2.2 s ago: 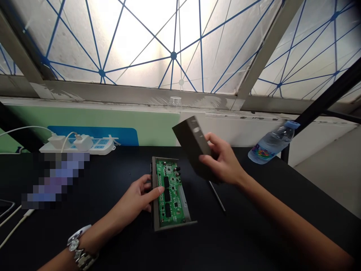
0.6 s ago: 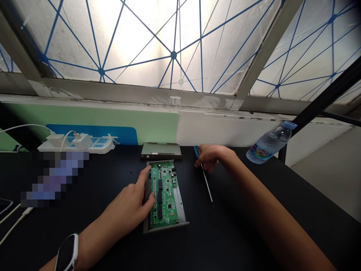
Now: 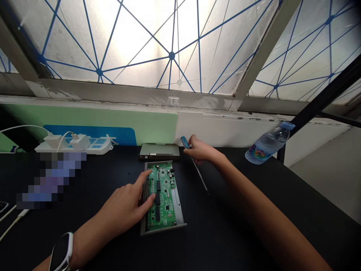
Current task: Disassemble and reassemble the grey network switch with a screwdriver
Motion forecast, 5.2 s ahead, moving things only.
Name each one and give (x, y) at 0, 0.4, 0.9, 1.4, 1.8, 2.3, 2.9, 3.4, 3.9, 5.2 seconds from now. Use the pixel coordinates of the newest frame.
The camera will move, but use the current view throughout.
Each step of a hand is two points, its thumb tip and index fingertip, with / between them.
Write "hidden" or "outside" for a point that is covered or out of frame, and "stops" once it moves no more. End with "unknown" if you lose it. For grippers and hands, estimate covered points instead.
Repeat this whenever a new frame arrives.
blue-handled screwdriver: (193, 160) (180, 131) (174, 132) (172, 134) (173, 136) (171, 136) stops
left hand: (154, 192)/(151, 170) (152, 193)/(152, 171) (152, 194)/(153, 174) (153, 193)/(153, 175) (156, 177)/(156, 171) (171, 154)/(175, 156) (170, 154)/(174, 159) (170, 155)/(174, 156) (169, 154)/(174, 155) (172, 155)/(174, 155)
right hand: (185, 152)/(188, 144) (178, 127)/(179, 122) (173, 129)/(177, 123) (171, 131)/(173, 124) (168, 134)/(172, 133) (168, 133)/(178, 134) (163, 133)/(172, 134) (165, 133)/(170, 135) (162, 132)/(178, 136) (165, 146)/(169, 147)

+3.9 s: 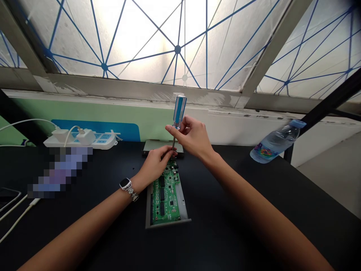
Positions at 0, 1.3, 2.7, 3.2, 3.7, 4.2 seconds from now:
left hand: (173, 150)/(178, 151) (176, 151)/(178, 151) (177, 151)/(177, 152) (180, 151)/(176, 154) (181, 152)/(180, 154) (177, 152)/(178, 152)
right hand: (167, 127)/(183, 132) (169, 141)/(173, 143) (171, 142)/(177, 144) (174, 143)/(172, 145) (170, 141)/(178, 141) (170, 141)/(171, 142)

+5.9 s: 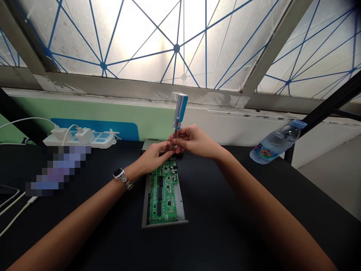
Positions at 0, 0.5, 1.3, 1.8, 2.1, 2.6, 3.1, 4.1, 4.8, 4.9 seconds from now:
grey switch base with green circuit board: (164, 193) (164, 193) (164, 193) (164, 193) (164, 193) (164, 193) (164, 193) (164, 193) (179, 194) (178, 194)
blue-handled screwdriver: (177, 129) (174, 129) (208, 141) (205, 163) (205, 164) (202, 165) (198, 166) (201, 164) (190, 132) (176, 127)
small screw: hidden hidden (169, 162) (163, 176) (164, 176) (163, 176) (158, 173) (131, 168) stops
left hand: (177, 152)/(179, 150) (177, 153)/(177, 154) (157, 170)/(159, 165) (161, 178)/(162, 181) (161, 178)/(163, 180) (158, 179)/(161, 181) (154, 174)/(157, 175) (132, 165)/(134, 164) (172, 184)/(164, 156) (173, 185)/(164, 155)
right hand: (174, 143)/(170, 144) (168, 142)/(172, 142) (191, 146)/(199, 146) (191, 165)/(200, 165) (192, 166)/(199, 165) (190, 167)/(198, 166) (188, 166)/(189, 165) (189, 163)/(192, 166) (174, 143)/(179, 147) (165, 141)/(170, 143)

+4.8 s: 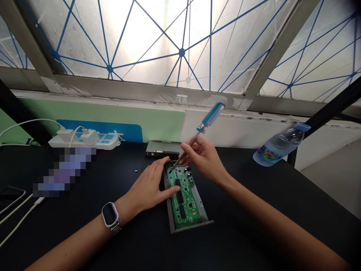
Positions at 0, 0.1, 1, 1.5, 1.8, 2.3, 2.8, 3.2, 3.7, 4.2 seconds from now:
blue-handled screwdriver: (197, 135) (182, 129) (171, 133) (171, 134) (173, 134) stops
left hand: (177, 186)/(169, 158) (179, 187)/(169, 157) (175, 184)/(168, 160) (171, 156)/(175, 152) (171, 156)/(175, 155) (170, 168)/(174, 157) (169, 175)/(173, 159) (169, 174)/(172, 159) (171, 158)/(175, 151) (172, 156)/(176, 154)
right hand: (181, 145)/(186, 149) (172, 143)/(176, 145) (168, 146)/(168, 146) (169, 147)/(169, 150) (164, 137)/(177, 141) (167, 131)/(181, 140) (168, 132)/(180, 139) (169, 133)/(179, 138) (170, 133)/(170, 137) (165, 130)/(182, 138)

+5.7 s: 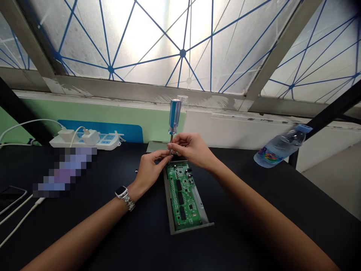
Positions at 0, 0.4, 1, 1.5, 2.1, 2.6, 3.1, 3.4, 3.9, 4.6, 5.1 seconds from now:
left hand: (173, 156)/(174, 154) (177, 155)/(174, 157) (173, 156)/(176, 154) (171, 157)/(172, 157) (171, 157)/(174, 156) (171, 172)/(169, 155) (171, 160)/(174, 157) (174, 156)/(175, 162) (178, 155)/(177, 155) (178, 155)/(176, 157) (174, 155)/(175, 163)
right hand: (167, 147)/(171, 149) (169, 145)/(169, 149) (167, 147)/(174, 149) (168, 146)/(166, 148) (166, 147)/(173, 149) (168, 146)/(169, 150) (171, 145)/(165, 145) (168, 146)/(167, 143) (171, 146)/(173, 149) (169, 146)/(174, 146) (172, 147)/(168, 147)

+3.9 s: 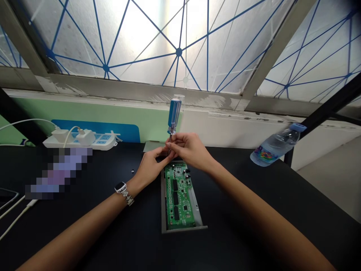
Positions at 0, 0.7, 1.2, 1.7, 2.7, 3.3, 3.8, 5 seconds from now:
blue-handled screwdriver: (171, 133) (170, 134) (170, 134) (173, 134) (171, 133) (177, 135) (174, 133) (211, 164)
left hand: (174, 155)/(174, 155) (174, 155)/(172, 156) (170, 155)/(171, 162) (175, 157)/(174, 155) (167, 157)/(169, 154) (157, 167)/(161, 165) (173, 156)/(173, 157) (166, 182)/(169, 179)
right hand: (167, 145)/(169, 149) (165, 146)/(170, 146) (168, 147)/(164, 147) (165, 147)/(171, 149) (169, 145)/(170, 148) (172, 144)/(168, 143) (169, 145)/(170, 144) (196, 165)/(206, 164)

